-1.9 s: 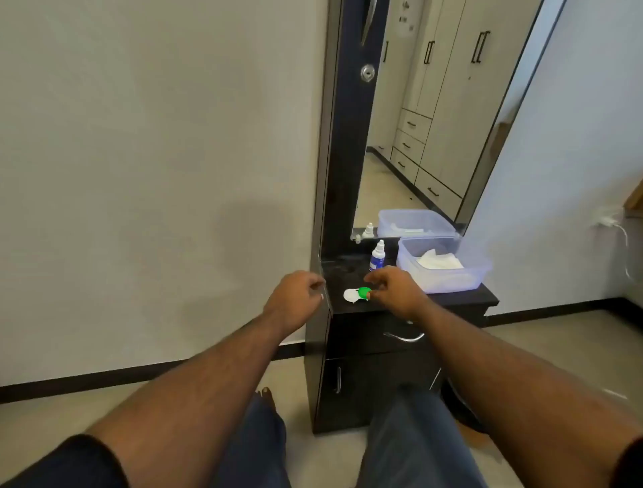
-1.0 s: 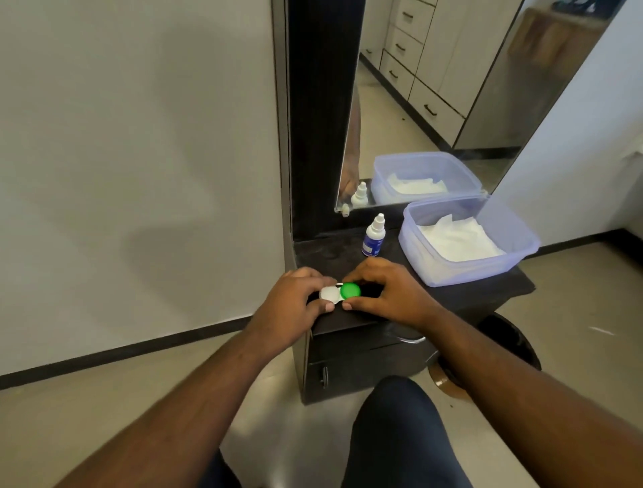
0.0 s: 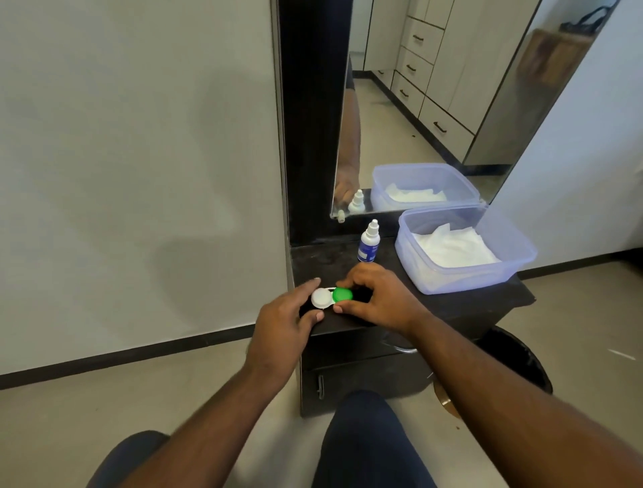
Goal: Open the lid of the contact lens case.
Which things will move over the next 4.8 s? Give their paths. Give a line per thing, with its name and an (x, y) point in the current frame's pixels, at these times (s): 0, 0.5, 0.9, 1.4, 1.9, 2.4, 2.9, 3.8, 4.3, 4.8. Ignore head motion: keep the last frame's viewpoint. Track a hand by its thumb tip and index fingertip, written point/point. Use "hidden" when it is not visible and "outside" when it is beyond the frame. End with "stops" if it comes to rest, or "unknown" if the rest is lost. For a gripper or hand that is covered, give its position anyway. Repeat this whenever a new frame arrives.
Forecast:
clear lens case cap: (321, 297) (322, 297) (323, 299) (312, 267) (317, 259) (313, 265) stops
left hand: (322, 311)/(320, 277) (319, 312)/(316, 281) (323, 306)/(326, 279) (320, 273)/(313, 247) (316, 245)/(314, 253) (330, 304)/(317, 271) (330, 304)/(330, 281) stops
right hand: (335, 307)/(336, 289) (335, 306)/(335, 287) (335, 308)/(335, 289) (337, 308)/(334, 286) (336, 308)/(334, 285) (337, 306)/(334, 283) (339, 306)/(340, 286) (343, 308)/(337, 294) (349, 305)/(333, 275) (360, 293)/(340, 278)

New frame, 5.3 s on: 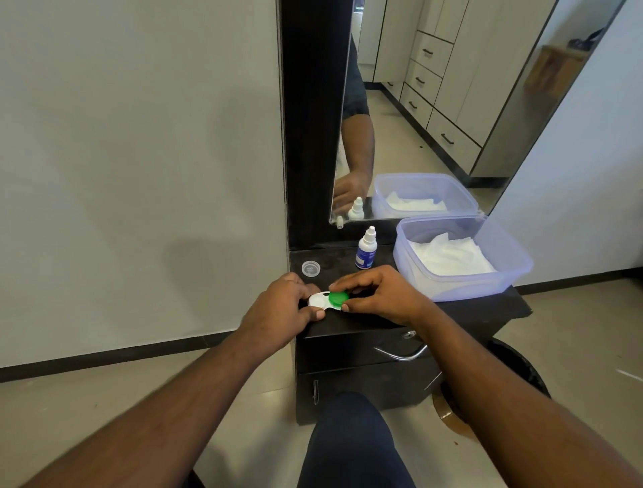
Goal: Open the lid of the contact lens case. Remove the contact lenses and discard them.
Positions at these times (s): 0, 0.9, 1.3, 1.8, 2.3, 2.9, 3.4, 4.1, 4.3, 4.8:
white contact lens case: (329, 301) (330, 300) (360, 302) (508, 323) (581, 350) (584, 341) (565, 317) (563, 327) (528, 338) (385, 318)
green lens case cap: (339, 298) (340, 269) stops
left hand: (324, 309)/(326, 290) (324, 309)/(326, 292) (356, 312)/(358, 290) (488, 329)/(483, 291) (533, 314)/(523, 313) (507, 309)/(511, 310) (501, 313)/(504, 311) (514, 320)/(522, 317) (492, 328)/(496, 322) (381, 305)/(384, 307)
right hand: (343, 305)/(330, 285) (344, 257)/(344, 271) (378, 321)/(378, 284) (508, 338)/(512, 314) (578, 360)/(589, 342) (594, 346)/(576, 332) (585, 328)/(573, 320) (566, 334)/(557, 311) (530, 352)/(531, 324) (386, 334)/(388, 305)

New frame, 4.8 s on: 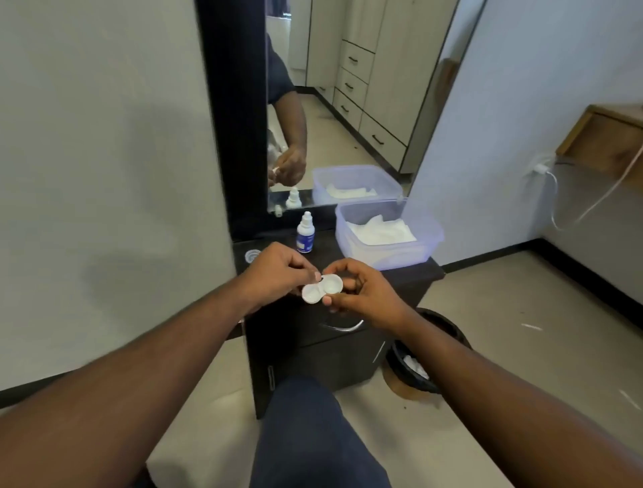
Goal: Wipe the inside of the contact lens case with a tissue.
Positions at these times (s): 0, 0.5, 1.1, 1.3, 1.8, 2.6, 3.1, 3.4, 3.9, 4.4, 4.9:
white contact lens case: (323, 289) (311, 274) (307, 272) (307, 272) (289, 267) (291, 287) (293, 287) (292, 286) (294, 290) (293, 287) (292, 285)
white tissue: (382, 231) (382, 231) (371, 232) (377, 228) (345, 204) (335, 298) (312, 297) (301, 293) (303, 290) (307, 315) (307, 317)
left hand: (318, 278)/(321, 279) (307, 265)/(306, 268) (301, 266)/(302, 268) (300, 265)/(301, 267) (284, 258)/(287, 262) (283, 279)/(284, 283) (289, 277)/(293, 278) (286, 278)/(293, 278) (293, 284)/(295, 284) stops
right hand: (324, 303)/(324, 277) (361, 230)/(358, 224) (376, 238)/(379, 218) (377, 224)/(382, 214) (344, 199)/(354, 185) (335, 267)/(335, 259) (310, 292)/(308, 274) (289, 303)/(288, 284) (296, 293)/(297, 272) (296, 301)/(294, 293) (287, 290)/(291, 288)

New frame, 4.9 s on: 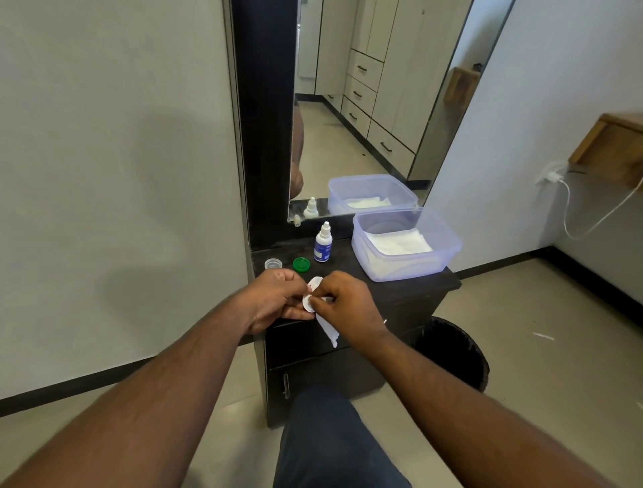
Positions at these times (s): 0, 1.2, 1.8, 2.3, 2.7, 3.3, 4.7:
white contact lens case: (312, 294) (304, 286) (303, 284) (304, 284) (302, 285) (302, 284) (303, 291)
white tissue: (328, 326) (331, 319) (324, 312) (315, 328) (307, 332) (294, 338) hidden
left hand: (312, 290)/(313, 291) (306, 283)/(306, 283) (303, 279)/(303, 280) (302, 275)/(306, 278) (303, 277)/(305, 281) (300, 282)/(299, 283) (302, 290)/(307, 287)
right hand: (308, 298)/(311, 297) (312, 297)/(310, 294) (317, 285)/(321, 282) (308, 306)/(304, 292) (309, 318)/(300, 299) (299, 299)/(298, 304) (321, 308)/(311, 298)

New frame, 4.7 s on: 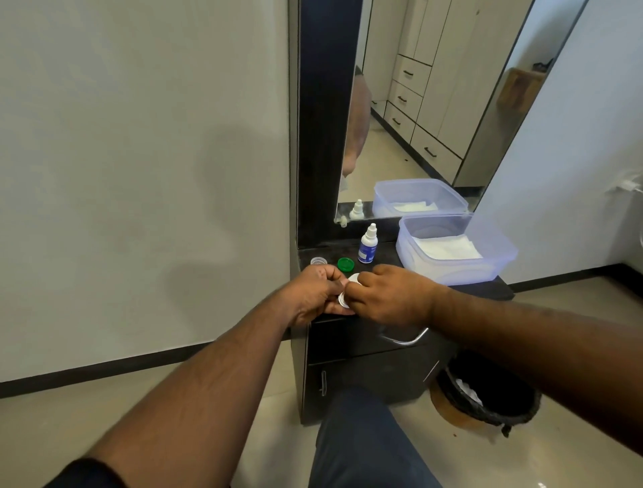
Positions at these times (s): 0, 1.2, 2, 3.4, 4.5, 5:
white contact lens case: (349, 290) (349, 288) (353, 292) (355, 301) stops
white tissue: hidden (359, 343) (374, 303) hidden (382, 333) (411, 330)
right hand: (366, 308)/(356, 297) (348, 304)/(333, 289) (370, 287)/(359, 274) (388, 315)/(376, 298) (365, 303)/(363, 291) (373, 309)/(360, 294)

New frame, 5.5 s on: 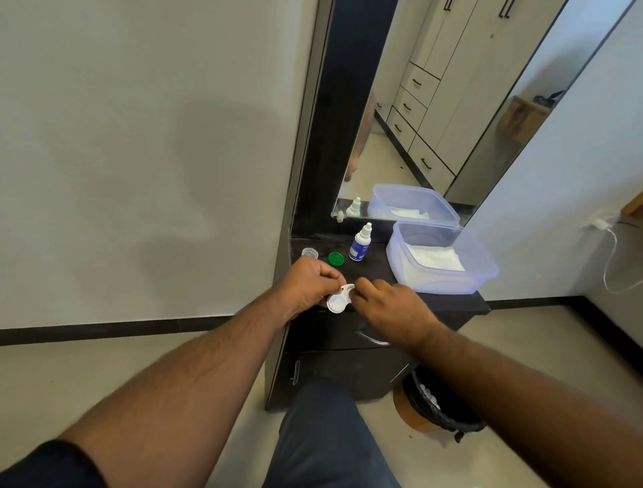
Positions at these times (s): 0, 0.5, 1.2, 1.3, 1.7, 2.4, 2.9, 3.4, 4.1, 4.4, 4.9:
white contact lens case: (342, 299) (341, 297) (343, 278) (343, 276) (341, 283) (339, 285) (340, 285) (338, 275) (339, 289) (336, 284) (338, 278)
white tissue: (373, 331) (355, 332) (344, 312) (345, 310) (349, 320) (343, 322) (341, 335) (359, 302) (364, 338) (356, 344) (341, 338)
left hand: (340, 288)/(346, 287) (340, 289)/(346, 284) (338, 277)/(340, 267) (340, 276)/(344, 272) (337, 286)/(337, 287) (335, 292)/(332, 291) (336, 290)/(333, 291) (332, 281)/(331, 283) (337, 284)/(341, 285) (333, 286)/(332, 287) (332, 285)/(329, 287)
right hand: (368, 323)/(363, 305) (349, 297)/(347, 285) (348, 286)/(349, 279) (349, 285)/(351, 276) (344, 291)/(345, 282) (345, 287)/(343, 283) (337, 296)/(345, 283) (364, 276)/(357, 274) (349, 318)/(343, 304) (337, 315)/(341, 308) (335, 301)/(337, 302)

